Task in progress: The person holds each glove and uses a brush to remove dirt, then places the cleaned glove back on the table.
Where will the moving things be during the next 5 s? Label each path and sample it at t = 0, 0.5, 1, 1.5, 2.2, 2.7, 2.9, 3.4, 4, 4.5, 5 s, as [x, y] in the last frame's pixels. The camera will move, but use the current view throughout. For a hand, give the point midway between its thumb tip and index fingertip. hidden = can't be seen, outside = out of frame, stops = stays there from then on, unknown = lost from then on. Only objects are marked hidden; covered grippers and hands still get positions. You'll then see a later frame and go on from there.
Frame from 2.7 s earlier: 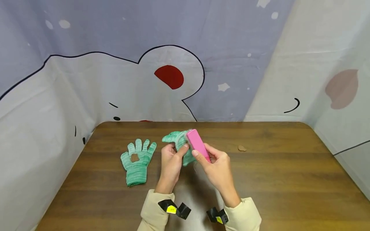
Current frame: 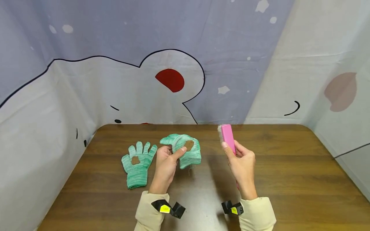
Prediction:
pink cleaning brush: [229, 142] [204, 149] [203, 150] [214, 146] [203, 149] [200, 151] [202, 150] [218, 145] [206, 148] [201, 150] [208, 148]
left hand: [185, 147] [188, 146] [189, 145] [190, 147] [189, 146] [188, 145] [188, 146] [188, 148] [187, 148] [190, 148] [192, 151]
right hand: [226, 140] [200, 148] [201, 148] [212, 144] [199, 148] [196, 150] [200, 150] [215, 143] [202, 147] [198, 150] [205, 146]

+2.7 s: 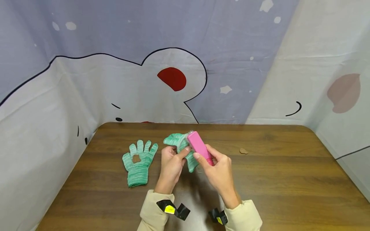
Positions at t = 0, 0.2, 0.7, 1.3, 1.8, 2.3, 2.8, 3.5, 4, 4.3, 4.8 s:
green knit glove: [184, 146] [186, 146] [191, 148] [188, 148] [187, 148] [192, 150] [193, 149] [185, 147] [187, 148] [190, 149] [191, 150]
pink cleaning brush: [201, 150] [203, 150] [220, 145] [207, 147] [203, 149] [209, 147] [215, 146] [200, 150] [204, 150] [207, 148] [220, 144]
right hand: [198, 150] [201, 149] [217, 143] [203, 146] [199, 149] [206, 146] [212, 144] [198, 149] [201, 149] [205, 147] [216, 143]

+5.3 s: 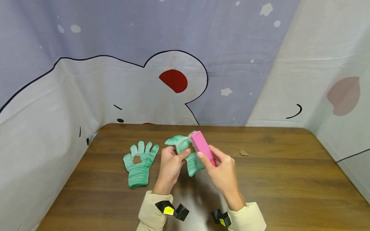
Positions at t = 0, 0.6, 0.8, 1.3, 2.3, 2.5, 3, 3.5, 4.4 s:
pink cleaning brush: [204, 150] [205, 150] [207, 150] [225, 148] [198, 152] [200, 152] [206, 151] [217, 146] [201, 151]
left hand: [189, 148] [188, 148] [190, 148] [187, 148] [186, 147] [188, 148] [189, 151] [188, 149] [183, 139]
right hand: [201, 149] [202, 150] [203, 149] [220, 147] [195, 152] [197, 152] [205, 148] [214, 146] [197, 151]

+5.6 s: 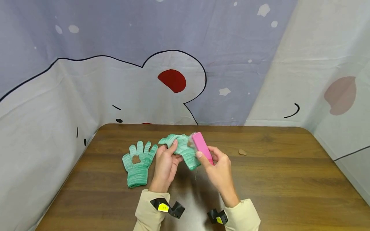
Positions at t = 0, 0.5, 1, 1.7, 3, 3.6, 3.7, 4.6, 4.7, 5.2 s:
green knit glove: [184, 147] [181, 147] [183, 149] [185, 152] [173, 152] [169, 160] [170, 162] [172, 164] stops
pink cleaning brush: [204, 150] [205, 150] [204, 150] [207, 151] [222, 148] [219, 150] [218, 151] [214, 154] [213, 155] [208, 158]
left hand: [178, 139] [174, 138] [176, 138] [178, 141] [168, 144] [163, 153] [163, 153] [162, 160] [157, 160] [130, 158]
right hand: [200, 150] [201, 149] [200, 150] [204, 150] [219, 148] [215, 151] [215, 151] [211, 155] [209, 156] [204, 158]

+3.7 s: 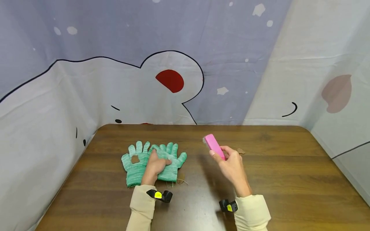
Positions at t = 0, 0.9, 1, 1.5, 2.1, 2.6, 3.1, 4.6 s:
green knit glove: [136, 164] [136, 164] [136, 164] [136, 164] [141, 162] [142, 161] [142, 160] [153, 146]
pink cleaning brush: [216, 150] [212, 153] [211, 153] [207, 157] [204, 157] stops
left hand: [162, 153] [161, 159] [156, 159] [129, 157] [134, 161] [134, 159] [137, 156] [149, 139]
right hand: [213, 150] [209, 154] [207, 155] [202, 157] [200, 158] [201, 157] [202, 155] [202, 154]

